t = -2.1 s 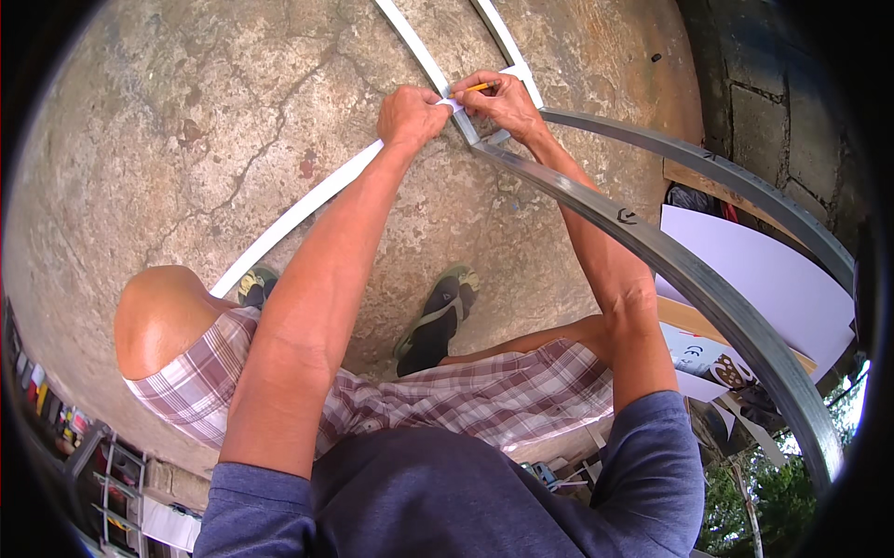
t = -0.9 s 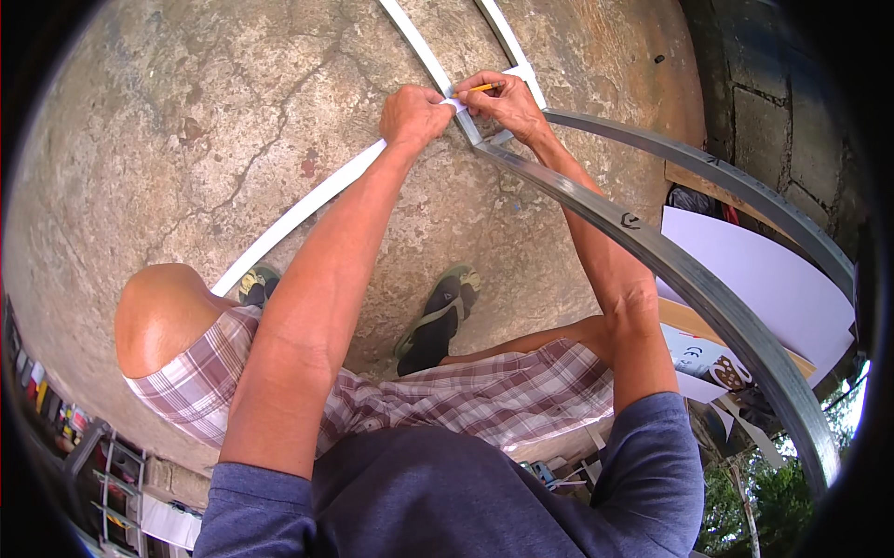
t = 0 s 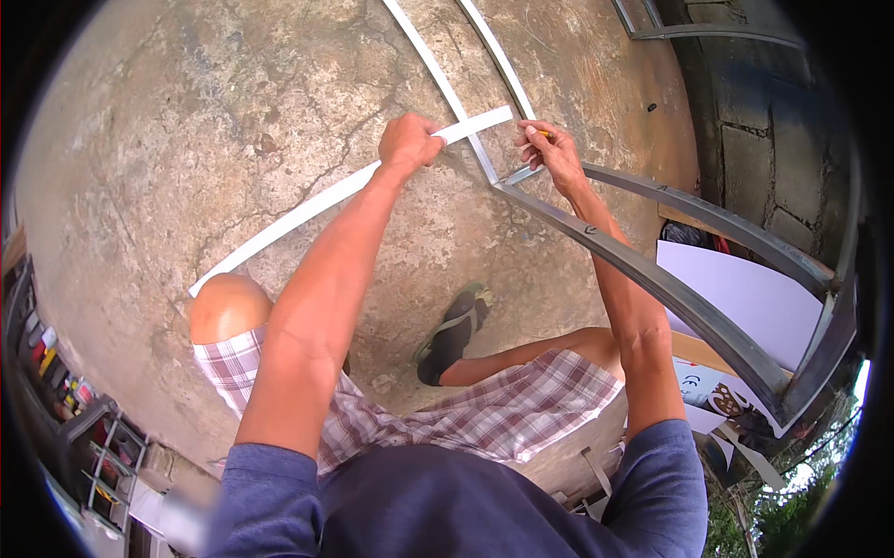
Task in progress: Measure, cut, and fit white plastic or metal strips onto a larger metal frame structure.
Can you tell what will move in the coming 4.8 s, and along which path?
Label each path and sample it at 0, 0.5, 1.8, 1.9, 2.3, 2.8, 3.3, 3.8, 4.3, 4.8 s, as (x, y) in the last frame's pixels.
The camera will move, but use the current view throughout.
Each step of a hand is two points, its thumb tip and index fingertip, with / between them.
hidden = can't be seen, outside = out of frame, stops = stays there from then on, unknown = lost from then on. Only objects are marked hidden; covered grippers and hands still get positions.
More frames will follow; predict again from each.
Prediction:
long white plastic strip: (346, 187) (191, 365) outside outside outside (624, 550) (638, 529) (631, 520) (600, 537) (610, 536)
yellow pencil: (541, 133) (587, 329) hidden hidden hidden hidden hidden hidden hidden outside
left hand: (440, 142)/(434, 141) (258, 315)/(256, 301) outside outside outside (627, 556)/(622, 544) (629, 540)/(631, 521) (622, 531)/(622, 516) (603, 543)/(603, 529) (609, 541)/(614, 531)
right hand: (525, 130)/(515, 127) (569, 316)/(572, 310) (440, 557)/(435, 553) (449, 557)/(445, 554) outside/(479, 556) outside (566, 552)/(568, 552) (561, 552)/(562, 554) outside outside

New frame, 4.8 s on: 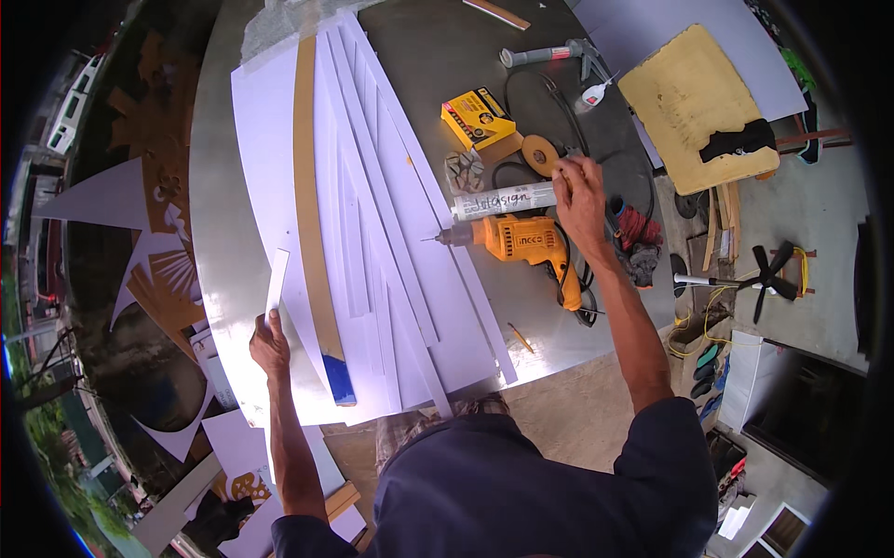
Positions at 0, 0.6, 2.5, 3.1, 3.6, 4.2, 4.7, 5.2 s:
long white plastic strip: (272, 310) (272, 338) (274, 358) (258, 362) (246, 373) stops
short brown straightedge: (497, 13) (483, 7) (457, 40) (393, 372) (324, 380) (266, 363) (268, 358) (266, 365)
silver utility knife: hidden hidden hidden (412, 309) (374, 324) (328, 342) (295, 364) (312, 381)
left hand: (271, 311)/(269, 319) (292, 304)/(265, 301) (308, 286)/(285, 283) (295, 355)/(287, 341) (286, 361)/(271, 344) (296, 371)/(275, 341) (276, 357)/(270, 337) (281, 357)/(262, 328)
right hand: (554, 177)/(557, 163) (501, 22)/(509, 10) (462, 14)/(460, 9) (426, 351)/(428, 330) (348, 363)/(356, 344) (327, 361)/(329, 350) (288, 380)/(307, 367) (306, 382)/(310, 375)

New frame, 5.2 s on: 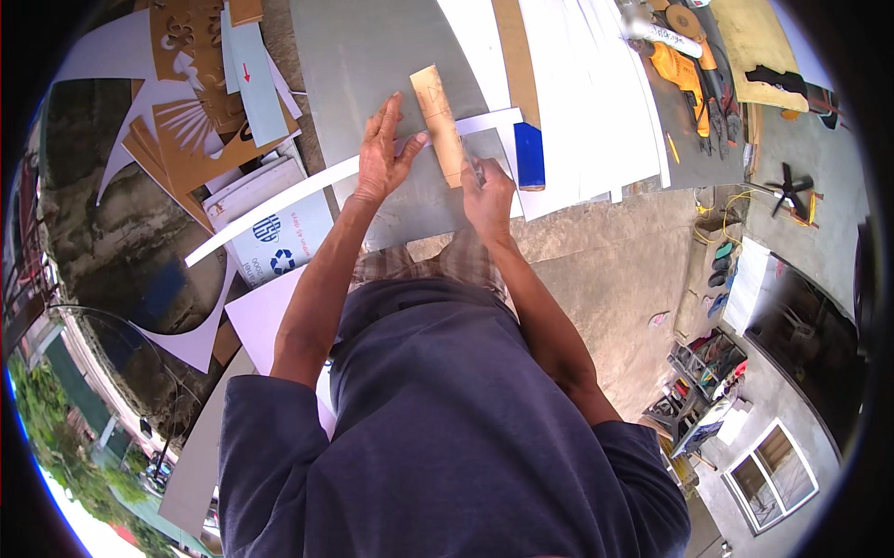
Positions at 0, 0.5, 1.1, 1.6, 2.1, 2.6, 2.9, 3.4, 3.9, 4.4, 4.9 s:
long white plastic strip: (346, 169) (351, 166) (350, 166) (355, 163) (362, 160) (383, 152) (380, 153) stops
short brown straightedge: (440, 126) (432, 144) (430, 142) (432, 149) (426, 150) (419, 155) stops
silver utility knife: (474, 167) (478, 176) (439, 175) (469, 187) (428, 201) (420, 218) stops
left hand: (425, 137)/(402, 98) (432, 154)/(416, 112) (418, 144)/(413, 105) (434, 153)/(426, 111) (427, 159)/(415, 115) (418, 165)/(408, 119) (414, 167)/(404, 122) (391, 160)/(395, 127) (400, 158)/(399, 125) (414, 168)/(408, 125) (414, 167)/(408, 124)
right hand: (464, 169)/(469, 161) (461, 176)/(466, 170) (437, 191)/(463, 169) (456, 186)/(463, 167) (430, 214)/(455, 178) (426, 235)/(449, 188) stops

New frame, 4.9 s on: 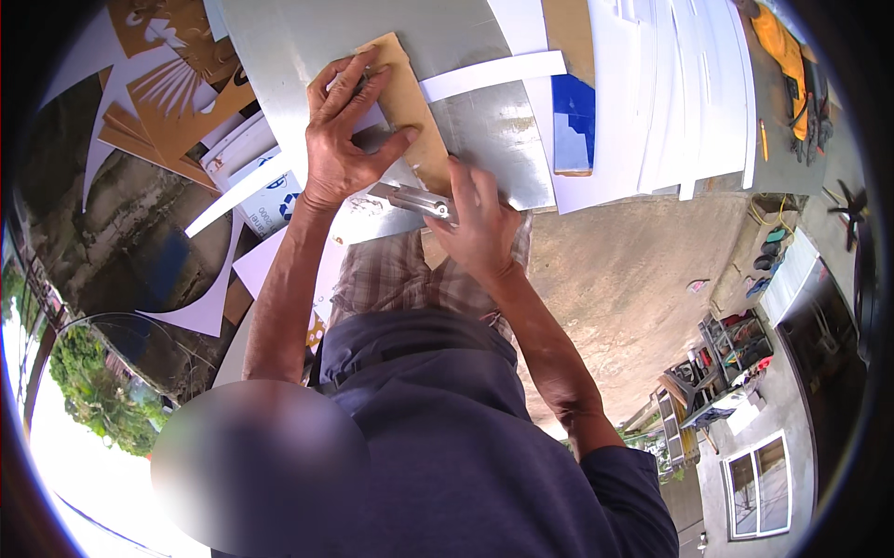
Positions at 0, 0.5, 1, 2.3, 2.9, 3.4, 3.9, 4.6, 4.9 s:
long white plastic strip: (352, 126) (331, 135) (346, 124) (350, 122) (346, 124) (347, 122) (342, 125) (337, 131) (336, 130)
short brown straightedge: (411, 114) (414, 117) (428, 153) (432, 155) (431, 157) (432, 159) (429, 157) stops
silver utility knife: (415, 201) (424, 189) (435, 223) (436, 223) (445, 222) (463, 117) (436, 111) (440, 118) (441, 118)
left hand: (405, 129)/(389, 73) (420, 121)/(383, 48) (423, 131)/(399, 70) (422, 132)/(400, 85) (422, 131)/(401, 85) (425, 127)/(405, 79) (425, 128)/(412, 93) (424, 125)/(416, 94) unknown
right hand: (434, 218)/(449, 162) (441, 202)/(460, 156) (443, 240)/(469, 193) (441, 242)/(470, 198) (447, 235)/(478, 199) (466, 154)/(482, 127) (451, 160)/(459, 101) (441, 169)/(452, 112) (443, 172)/(455, 115)

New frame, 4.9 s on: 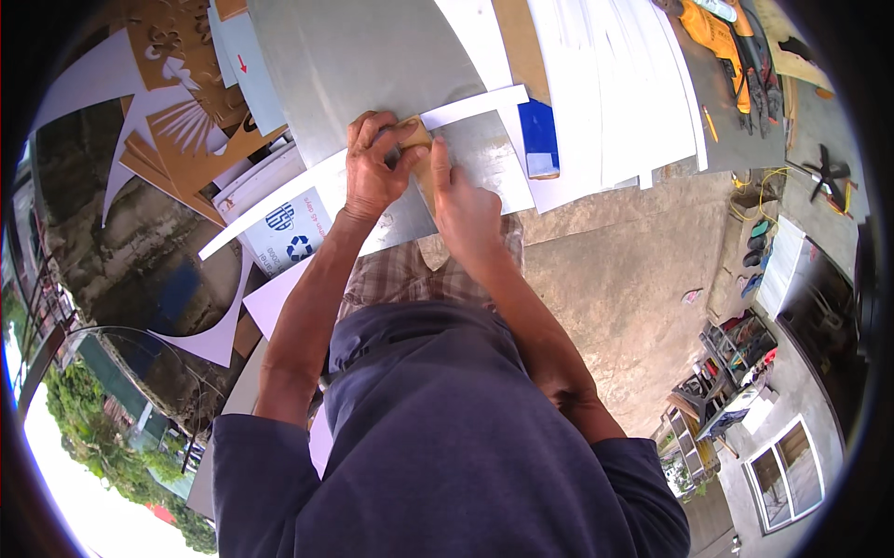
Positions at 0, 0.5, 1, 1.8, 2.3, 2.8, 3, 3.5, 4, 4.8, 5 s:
long white plastic strip: (350, 158) (347, 157) (338, 154) (336, 154) (335, 155) (337, 156) (337, 156) (337, 156) (337, 156) (300, 172) (302, 171)
short brown straightedge: (422, 175) (425, 178) (426, 156) (573, 112) stops
silver utility knife: (434, 145) (465, 172) (424, 175) (461, 125) (449, 134) (448, 135) (449, 136) (449, 136) (442, 139) (477, 157) (471, 122)
right hand: (439, 190)/(445, 141) (467, 206)/(479, 175) (428, 195)/(459, 176) (461, 143)/(474, 146) (447, 149)/(461, 154) (445, 149)/(459, 154) (445, 150)/(458, 155) (446, 150)/(458, 156) (435, 154)/(451, 157) (476, 170)/(491, 159) (484, 130)/(496, 103)

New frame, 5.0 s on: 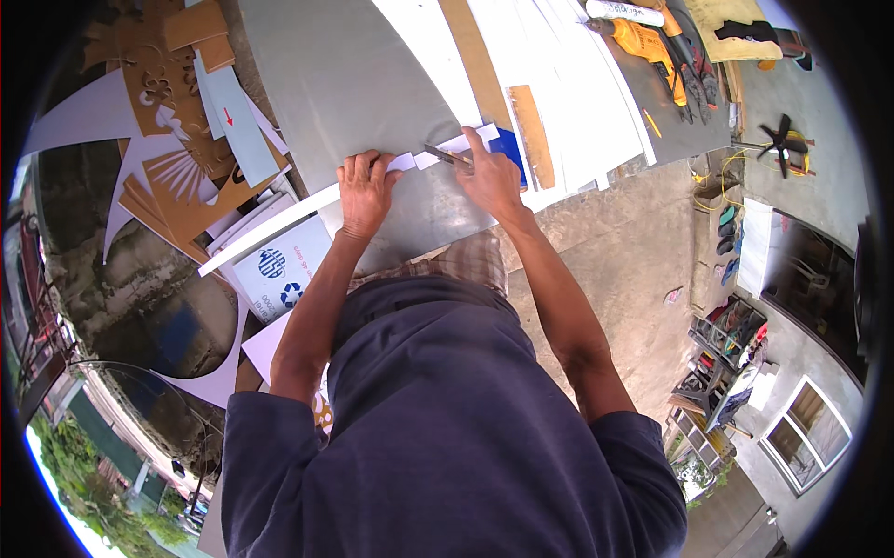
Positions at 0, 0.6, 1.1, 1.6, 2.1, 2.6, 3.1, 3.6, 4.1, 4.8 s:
long white plastic strip: (303, 208) (328, 197) (305, 211) (306, 220) (352, 155) (419, 77) outside (591, 61) (507, 145) (489, 153)
silver utility knife: (447, 156) (482, 158) (426, 159) (492, 158) (499, 92) outside outside (399, 1) (414, 158) (423, 178)
short white plastic offcut: (455, 145) (468, 157) (422, 143) (480, 146) (477, 84) outside outside (366, 39) (399, 184) (387, 189)
left hand: (398, 172)/(391, 156) (436, 157)/(437, 138) (380, 171)/(379, 144) (394, 178)/(388, 165) (392, 45)/(390, 40) outside unknown
right hand: (459, 162)/(466, 138) (492, 166)/(491, 143) (445, 167)/(442, 146) (476, 159)/(488, 152) (468, 97)/(468, 102) outside unknown

